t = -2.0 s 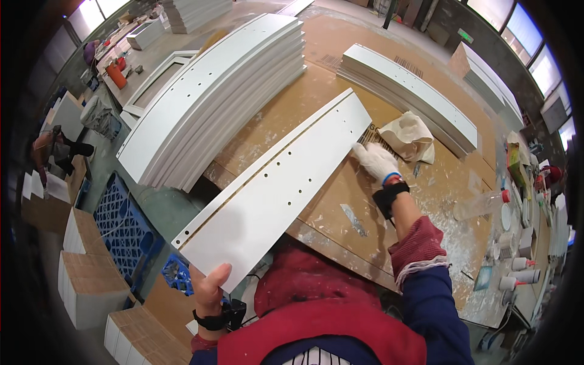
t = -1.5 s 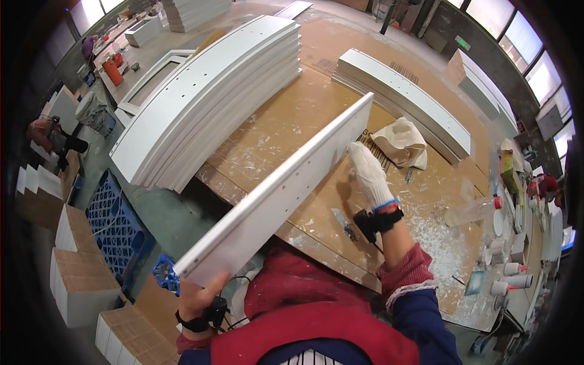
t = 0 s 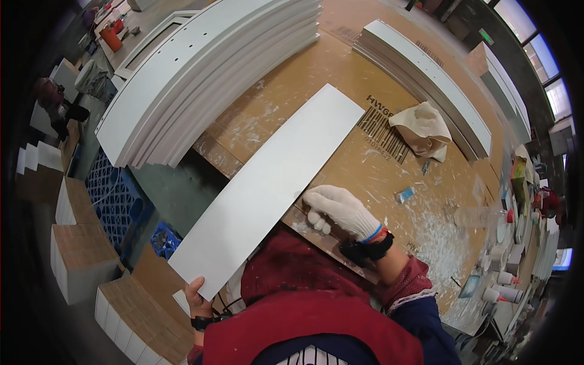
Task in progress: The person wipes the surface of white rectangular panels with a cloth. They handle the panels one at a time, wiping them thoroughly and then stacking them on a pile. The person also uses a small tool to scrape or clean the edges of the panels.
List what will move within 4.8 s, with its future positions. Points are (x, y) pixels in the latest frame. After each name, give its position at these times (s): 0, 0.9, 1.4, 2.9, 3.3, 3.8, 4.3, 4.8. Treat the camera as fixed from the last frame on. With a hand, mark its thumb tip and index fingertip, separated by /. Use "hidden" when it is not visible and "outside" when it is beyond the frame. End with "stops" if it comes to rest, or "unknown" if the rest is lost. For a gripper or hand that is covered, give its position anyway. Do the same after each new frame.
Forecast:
white panel with groove and holes: (269, 187) (263, 193) (269, 187) (279, 184) (281, 184) (281, 182) (258, 190) (263, 200)
thin metal scraper blade: (352, 211) (352, 211) (352, 211) (287, 115) (334, 106) (378, 101) hidden hidden
left hand: (197, 278)/(199, 259) (177, 264)/(205, 242) (191, 259)/(203, 243) (205, 268)/(206, 254) (200, 268)/(199, 255) (200, 266)/(200, 250) (191, 276)/(183, 251) (208, 289)/(201, 270)
right hand: (312, 192)/(309, 209) (396, 187)/(397, 175) (367, 209)/(374, 194) (299, 120)/(294, 120) (320, 127)/(320, 123) (386, 100)/(389, 102) (340, 130)/(337, 137) (265, 212)/(286, 188)

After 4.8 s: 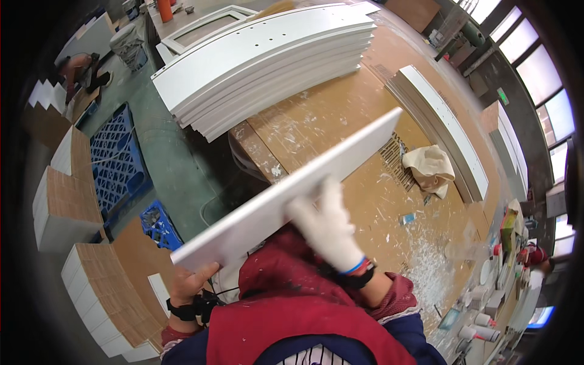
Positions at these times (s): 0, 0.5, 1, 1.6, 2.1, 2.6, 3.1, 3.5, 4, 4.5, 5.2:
white panel with groove and holes: (287, 194) (277, 192) (282, 186) (299, 163) (279, 72) (265, 54) (237, 27) stops
small stack of white panels: (438, 134) (438, 134) (438, 134) (438, 134) (438, 134) (438, 134) (438, 134) (438, 134) (438, 134) (438, 134) (427, 141)
left hand: (214, 266)/(211, 245) (210, 249)/(210, 227) (214, 256)/(210, 233) (179, 224)/(153, 199) (157, 139)/(176, 127) (166, 87)/(166, 115) (315, 181)/(312, 175) (378, 94)/(386, 75) (275, 73)/(265, 39) (306, 82)/(304, 52) (401, 72)/(393, 78)
right hand: (296, 200)/(317, 185) (274, 207)/(286, 169) (361, 182)/(340, 185) (368, 151)/(354, 143) (338, 34)/(327, 39) (311, 24)/(313, 49) (447, 126)/(442, 133) (429, 114)/(433, 93) (363, 37)/(360, 20) (419, 95)/(423, 101) (489, 185)/(479, 189)

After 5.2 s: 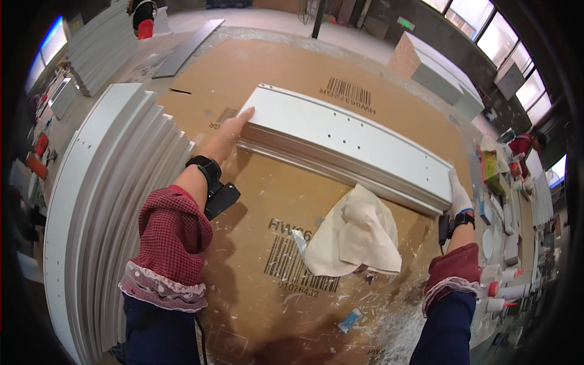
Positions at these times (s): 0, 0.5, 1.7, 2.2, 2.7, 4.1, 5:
white panel with groove and holes: (351, 135) (327, 157) (234, 306) (232, 315) (229, 321) (235, 360) (256, 315)
small stack of white panels: (342, 166) (323, 195) (261, 326) (261, 333) (259, 337) hidden hidden
cream cloth: (356, 235) (356, 235) (351, 331) (390, 304) stops
thin metal scraper blade: (299, 242) (299, 242) (299, 242) (307, 302) (307, 356) (186, 340) (244, 332)
left hand: (250, 105)/(251, 114) (213, 155)/(221, 153) outside/(171, 360) outside/(179, 361) outside/(180, 363) outside/(175, 362) outside
right hand: (453, 167)/(440, 173) (440, 158)/(430, 168) (330, 341)/(319, 328) (333, 304)/(318, 293) (324, 352)/(316, 343) (195, 358)/(191, 348) (278, 327)/(271, 320)

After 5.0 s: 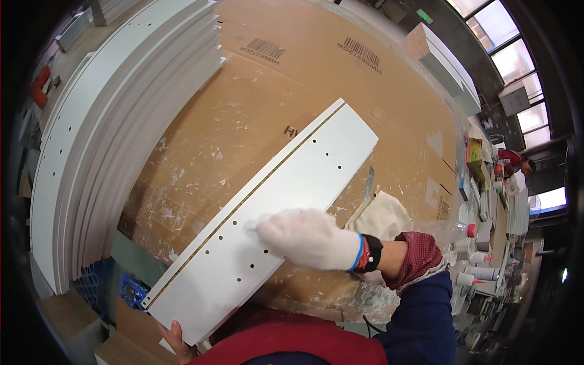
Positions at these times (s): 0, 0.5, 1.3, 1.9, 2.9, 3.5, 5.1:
white panel with groove and holes: (260, 214) (250, 232) (235, 268) (236, 267) (223, 272) (232, 243) (254, 229)
small stack of white panels: hidden hidden (260, 288) (252, 291) hidden (264, 274) (280, 250)
cream cloth: (381, 219) (381, 219) (381, 219) (381, 219) (381, 219) (381, 219) (434, 182)
thin metal scraper blade: (250, 227) (270, 207) (307, 170) (179, 244) hidden (247, 239) (320, 250)
left hand: (174, 322)/(156, 299) (171, 321)/(158, 299) (183, 323)/(159, 297) (194, 328)/(173, 303) (204, 326)/(175, 310) (188, 318)/(164, 298) (177, 316)/(161, 297)
right hand: (282, 226)/(276, 219) (376, 130)/(377, 126) (284, 185)/(289, 175) (188, 254)/(188, 244) (223, 324)/(210, 319) (270, 244)/(264, 234) (497, 160)/(501, 151)

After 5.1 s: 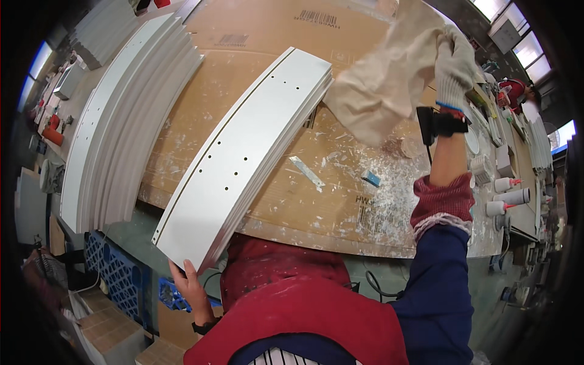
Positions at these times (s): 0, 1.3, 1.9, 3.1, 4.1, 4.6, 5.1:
white panel with groove and holes: (233, 151) (233, 150) (235, 152) (222, 172) (216, 177) stops
small stack of white panels: (260, 169) (266, 171) (271, 183) hidden hidden hidden hidden
cream cloth: (388, 78) (346, 118) stops
small blue sanding pad: (370, 179) (347, 89) (337, 60) (148, 220) hidden hidden (132, 253)
left hand: (185, 261)/(173, 249) (188, 267)/(175, 256) (189, 275)/(174, 266) (212, 262)/(184, 249) unknown
right hand: (439, 35)/(442, 28) (357, 88)/(353, 85) (341, 58)/(341, 57) (162, 206)/(141, 200) (148, 238)/(136, 240) (146, 237)/(134, 240) (139, 236)/(125, 239)

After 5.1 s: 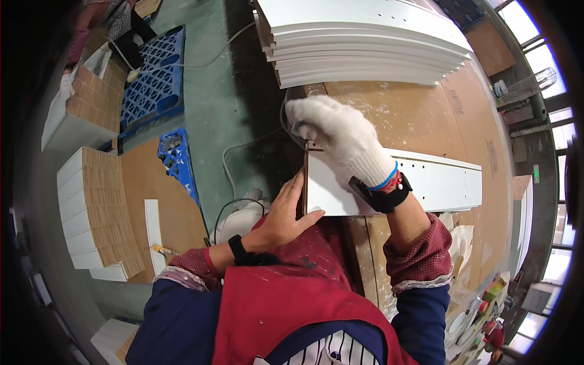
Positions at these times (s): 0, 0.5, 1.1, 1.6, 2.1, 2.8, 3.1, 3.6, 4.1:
white panel with groove and holes: (403, 182) (398, 187) (385, 181) (410, 179) (388, 183) (396, 208) (394, 213) (384, 220) (390, 222)
small blue sanding pad: (299, 128) (449, 153) (449, 142) (484, 189) (479, 198) (496, 215) (496, 202) (465, 245) (459, 255)
left hand: (321, 213)/(303, 166) (295, 201)/(282, 193) (284, 192)/(269, 188) (291, 192)/(271, 193) (276, 200)/(259, 186) (252, 202)/(257, 191) (245, 181)/(250, 171) (247, 156)/(257, 152) (250, 155)/(261, 160)
right hand: (316, 125)/(302, 107) (457, 150)/(445, 152) (462, 148)/(454, 145) (492, 192)/(484, 193) (488, 202)/(482, 200) (503, 219)/(496, 211) (502, 210)/(495, 201) (472, 249)/(467, 242) (465, 261)/(462, 253)

